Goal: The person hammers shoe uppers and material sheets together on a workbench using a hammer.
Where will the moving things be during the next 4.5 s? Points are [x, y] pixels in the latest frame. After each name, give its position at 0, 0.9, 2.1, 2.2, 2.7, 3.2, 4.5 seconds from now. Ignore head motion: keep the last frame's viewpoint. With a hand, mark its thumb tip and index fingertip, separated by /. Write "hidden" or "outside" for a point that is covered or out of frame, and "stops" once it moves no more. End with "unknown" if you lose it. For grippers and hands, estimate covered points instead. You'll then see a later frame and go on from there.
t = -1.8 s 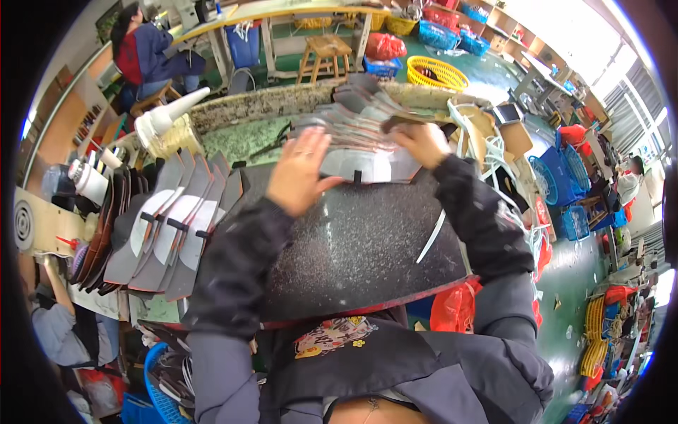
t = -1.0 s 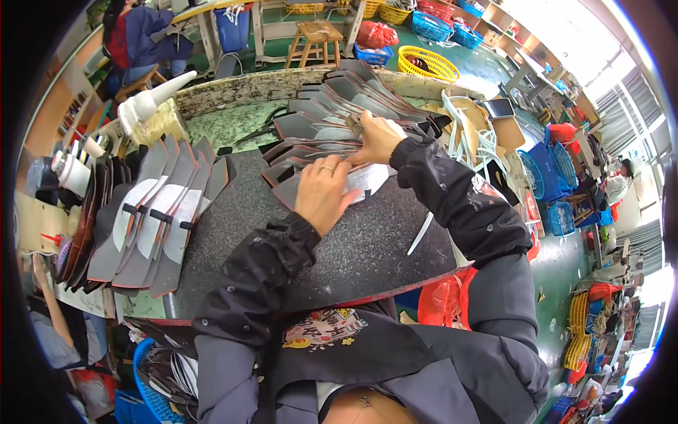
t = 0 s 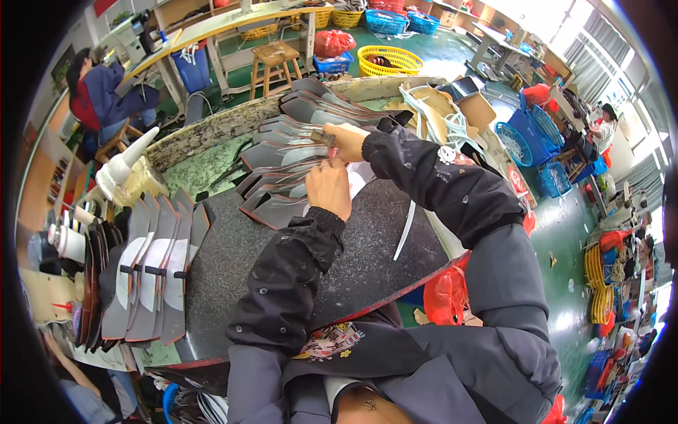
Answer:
wooden-handled hammer: [323, 139] [312, 142] [336, 292] [349, 295] [377, 296] [387, 279] [366, 295]
gray shoe upper with white patch: [307, 170] [259, 330] [362, 315] [367, 321] [321, 312] [338, 308] [333, 311]
left hand: [346, 182]/[338, 167] [245, 353]/[248, 348] [309, 348]/[288, 338] [328, 345]/[302, 337] [313, 308]/[298, 299] [345, 275]/[347, 270] [319, 311]/[318, 294]
right hand: [330, 157]/[328, 141] [327, 161]/[321, 138] [318, 318]/[319, 317] [335, 301]/[324, 302] [372, 307]/[359, 297] [379, 293]/[362, 278] [359, 297]/[348, 284]

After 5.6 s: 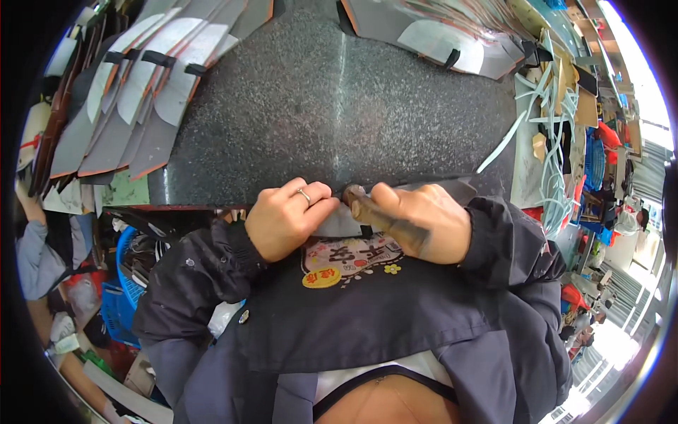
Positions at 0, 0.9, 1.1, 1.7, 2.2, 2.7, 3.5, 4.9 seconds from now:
wooden-handled hammer: [386, 217] [420, 174] [392, 195] [366, 208] [370, 179] [427, 162] [547, 71] [423, 219]
gray shoe upper with white patch: [355, 217] [382, 199] [374, 201] [379, 190] [375, 193] [371, 178] [114, 63] [97, 64]
gray shoe upper with white patch: [443, 46] [443, 46] [443, 46] [443, 46] [443, 46] [443, 46] [443, 46] [361, 198]
left hand: [314, 212]/[331, 201] [320, 211]/[333, 196] [307, 206]/[320, 194] [292, 199]/[292, 178] [291, 207]/[288, 196] [363, 202]/[364, 166] [151, 57]/[136, 31] [392, 159]/[389, 146]
right hand: [386, 221]/[369, 203] [407, 189]/[385, 165] [377, 203]/[369, 187] [361, 221]/[352, 194] [355, 194]/[352, 176] [409, 171]/[397, 146] [518, 72]/[522, 70] [422, 224]/[431, 206]

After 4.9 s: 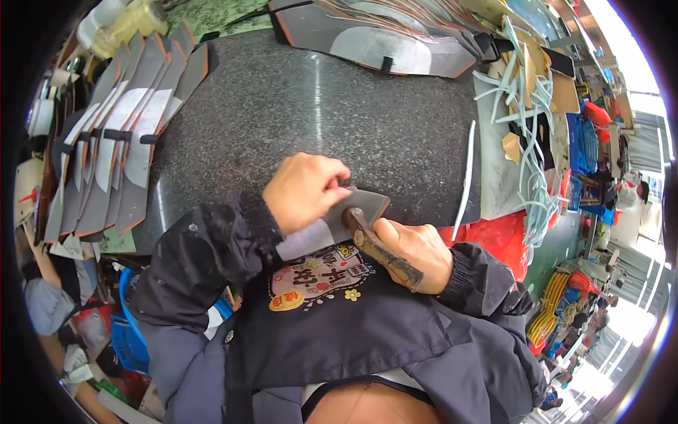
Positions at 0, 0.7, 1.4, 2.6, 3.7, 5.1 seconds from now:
wooden-handled hammer: [379, 250] [399, 187] [357, 235] [338, 154] [343, 152] [403, 229]
gray shoe upper with white patch: [318, 233] [316, 231] [314, 237] [328, 232] [330, 239] [332, 230]
left hand: [343, 194]/[342, 179] [316, 218]/[330, 197] [300, 226]/[301, 211] [305, 279]/[307, 272] [291, 274]/[313, 270] [313, 221]/[322, 203]
right hand: [380, 254]/[386, 237] [381, 205]/[382, 188] [355, 231]/[354, 213] [316, 227]/[324, 188] [331, 226]/[320, 182] [389, 247]/[393, 230]

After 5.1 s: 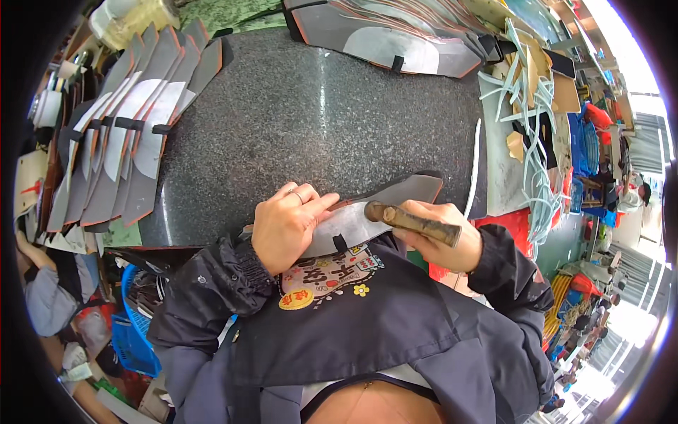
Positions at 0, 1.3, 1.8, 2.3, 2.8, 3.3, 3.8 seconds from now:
wooden-handled hammer: [412, 222] [340, 218] [383, 205] [354, 215] [349, 200] [346, 186] [522, 92]
gray shoe upper with white patch: [341, 225] [323, 243] [365, 209] [364, 207] [359, 209] [355, 209] [155, 13]
left hand: [323, 214]/[331, 197] [274, 243]/[284, 233] [299, 225]/[303, 214] [293, 225]/[302, 211] [286, 234]/[284, 224] [289, 230]/[285, 220] [81, 121]/[88, 53]
right hand: [398, 239]/[402, 223] [334, 235]/[303, 207] [376, 220]/[365, 207] [349, 224]/[334, 211] [336, 220]/[334, 205] [334, 207]/[329, 191] [505, 91]/[499, 93]

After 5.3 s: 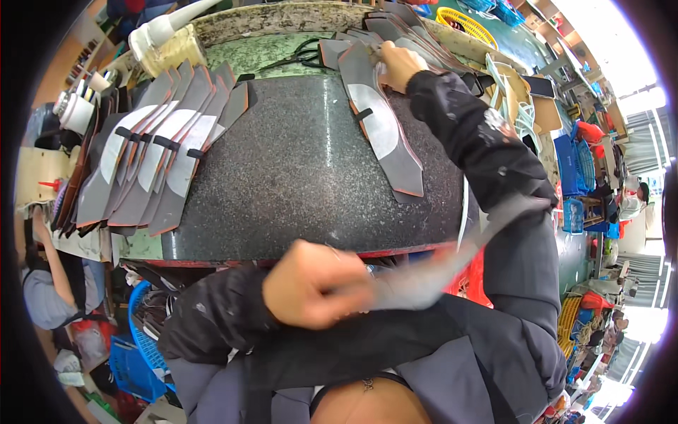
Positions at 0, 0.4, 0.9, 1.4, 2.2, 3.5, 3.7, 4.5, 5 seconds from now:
wooden-handled hammer: [376, 50] [395, 208] [412, 180] [390, 163] [372, 194] [335, 209] [321, 234] [343, 237] [322, 239]
gray shoe upper with white patch: [408, 284] [309, 230] [329, 232] [331, 229] [329, 234] [311, 249] [303, 258] [340, 225] [337, 221]
left hand: [368, 303]/[359, 292] [279, 218]/[270, 195] [343, 192]/[346, 187] [332, 216]/[338, 198] [316, 232]/[327, 209] [273, 262]/[279, 248] [268, 260]/[274, 248] [284, 246]/[293, 234] [277, 248]/[275, 231]
right hand: [379, 73]/[389, 55] [387, 226]/[373, 212] [397, 197]/[388, 178] [379, 186]/[373, 180] [364, 205]/[360, 194] [326, 235]/[309, 224] [318, 245]/[304, 236] [342, 242]/[326, 221] [318, 244]/[303, 225]

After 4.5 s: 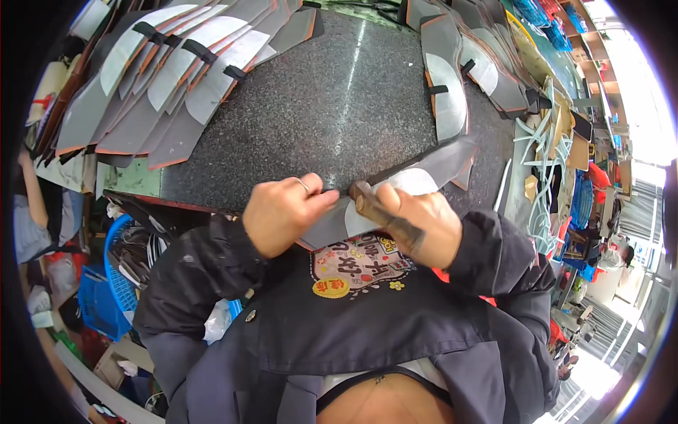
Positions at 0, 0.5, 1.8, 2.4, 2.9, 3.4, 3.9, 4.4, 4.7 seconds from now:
wooden-handled hammer: [387, 216] [368, 215] [520, 140] [470, 185] [419, 243] [475, 194] [468, 188] [444, 204] [442, 200]
gray shoe upper with white patch: [383, 201] [383, 198] outside [139, 50] stops
gray shoe upper with white patch: [447, 95] [447, 95] [447, 95] [395, 211] [359, 212] [370, 220] [370, 213] [362, 220] [366, 224]
left hand: [316, 210]/[331, 199] [308, 211]/[312, 191] [139, 83]/[176, 19] [390, 217]/[402, 159] [372, 206]/[362, 176] [400, 191]/[408, 185] [388, 209]/[403, 190] [371, 218]/[389, 199] [348, 226]/[366, 203]
right hand: [384, 221]/[372, 195] [361, 219]/[353, 195] [500, 139]/[500, 132] [447, 207]/[455, 173] [410, 253]/[414, 231] [459, 204]/[454, 187] [449, 197]/[446, 185] [429, 214]/[429, 192] [422, 216]/[418, 194]

